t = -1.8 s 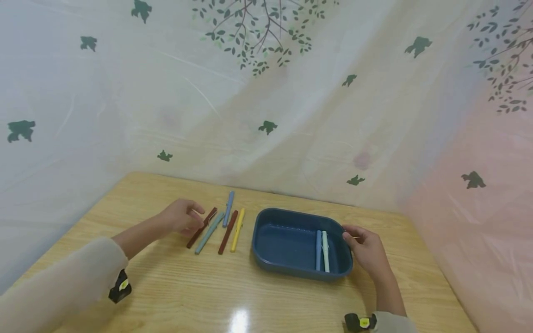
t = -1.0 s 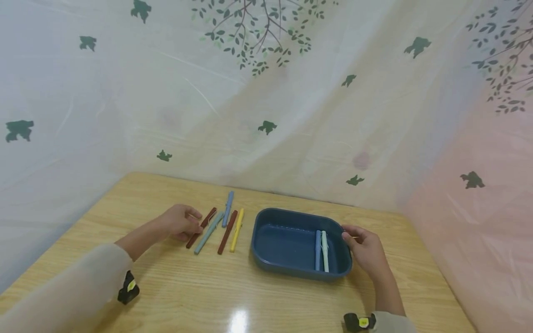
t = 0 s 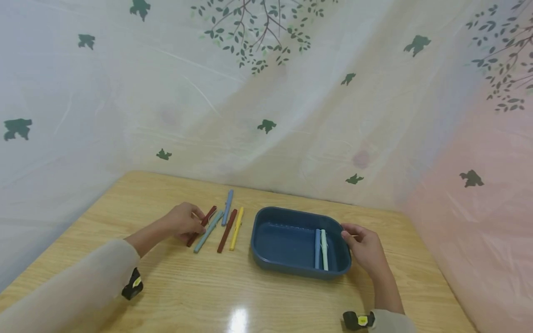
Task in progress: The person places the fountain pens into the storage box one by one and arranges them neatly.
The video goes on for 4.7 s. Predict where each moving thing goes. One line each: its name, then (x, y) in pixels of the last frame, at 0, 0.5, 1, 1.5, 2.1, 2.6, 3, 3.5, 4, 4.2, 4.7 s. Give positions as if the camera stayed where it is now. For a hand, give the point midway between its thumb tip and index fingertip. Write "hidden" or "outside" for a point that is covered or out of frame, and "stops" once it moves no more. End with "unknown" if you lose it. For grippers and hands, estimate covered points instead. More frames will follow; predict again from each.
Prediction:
dark red fountain pen: (202, 226) (201, 226) (200, 221) (199, 212) (202, 198) (203, 189) (206, 184) (218, 182) (233, 186) (240, 189) (256, 194)
left hand: (205, 226) (204, 226) (203, 222) (202, 211) (206, 198) (207, 190) (211, 184) (222, 181) (237, 186) (244, 188) (261, 193)

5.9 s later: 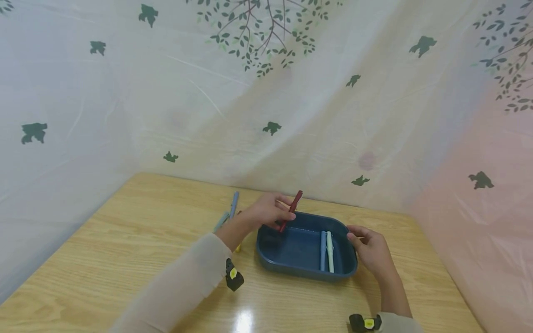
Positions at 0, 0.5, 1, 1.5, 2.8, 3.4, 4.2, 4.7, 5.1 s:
dark red fountain pen: (291, 211) (299, 222) (307, 233) (309, 239) (312, 247) stops
left hand: (295, 211) (303, 222) (311, 233) (312, 238) (315, 246) stops

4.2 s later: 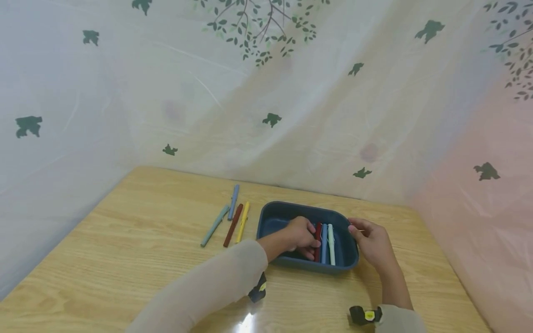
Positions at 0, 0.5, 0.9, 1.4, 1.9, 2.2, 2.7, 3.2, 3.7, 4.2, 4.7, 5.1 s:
left hand: (318, 241) (316, 241) (317, 239) (316, 225) (302, 207) (288, 201) (261, 200) (241, 205) (227, 212) (220, 219) stops

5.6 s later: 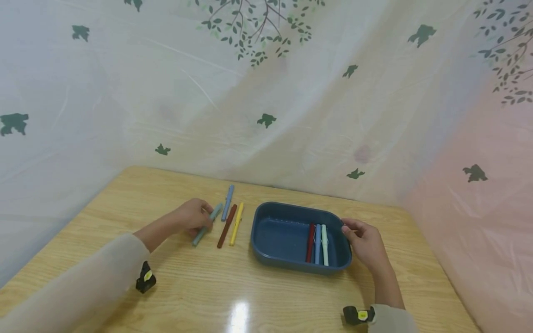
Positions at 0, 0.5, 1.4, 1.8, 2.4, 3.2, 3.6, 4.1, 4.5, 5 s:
gray-green fountain pen: (207, 225) (207, 216) (220, 203) (228, 200) (242, 192) (264, 198) (273, 202) (285, 208) (296, 220) (299, 232)
left hand: (213, 220) (213, 211) (224, 196) (233, 193) (247, 188) (269, 192) (279, 196) (292, 202) (302, 214) (304, 228)

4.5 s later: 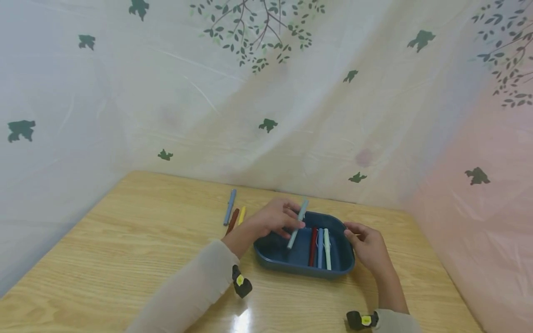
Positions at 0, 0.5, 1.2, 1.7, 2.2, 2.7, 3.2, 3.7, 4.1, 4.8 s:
gray-green fountain pen: (298, 224) (302, 236) (302, 242) (305, 244) stops
left hand: (304, 218) (306, 231) (306, 238) (308, 242) (309, 244) (307, 244) (308, 244) (307, 243) (307, 235) (292, 211)

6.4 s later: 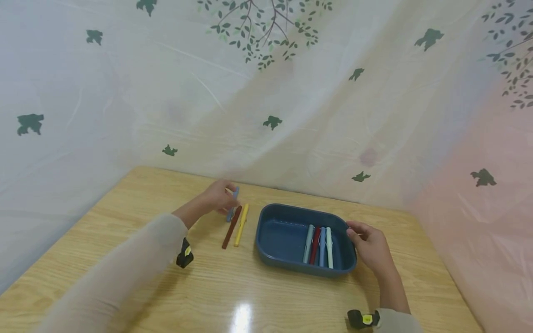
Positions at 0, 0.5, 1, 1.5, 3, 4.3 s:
left hand: (239, 197) (235, 199) (231, 202) (226, 206) (224, 200) (229, 192)

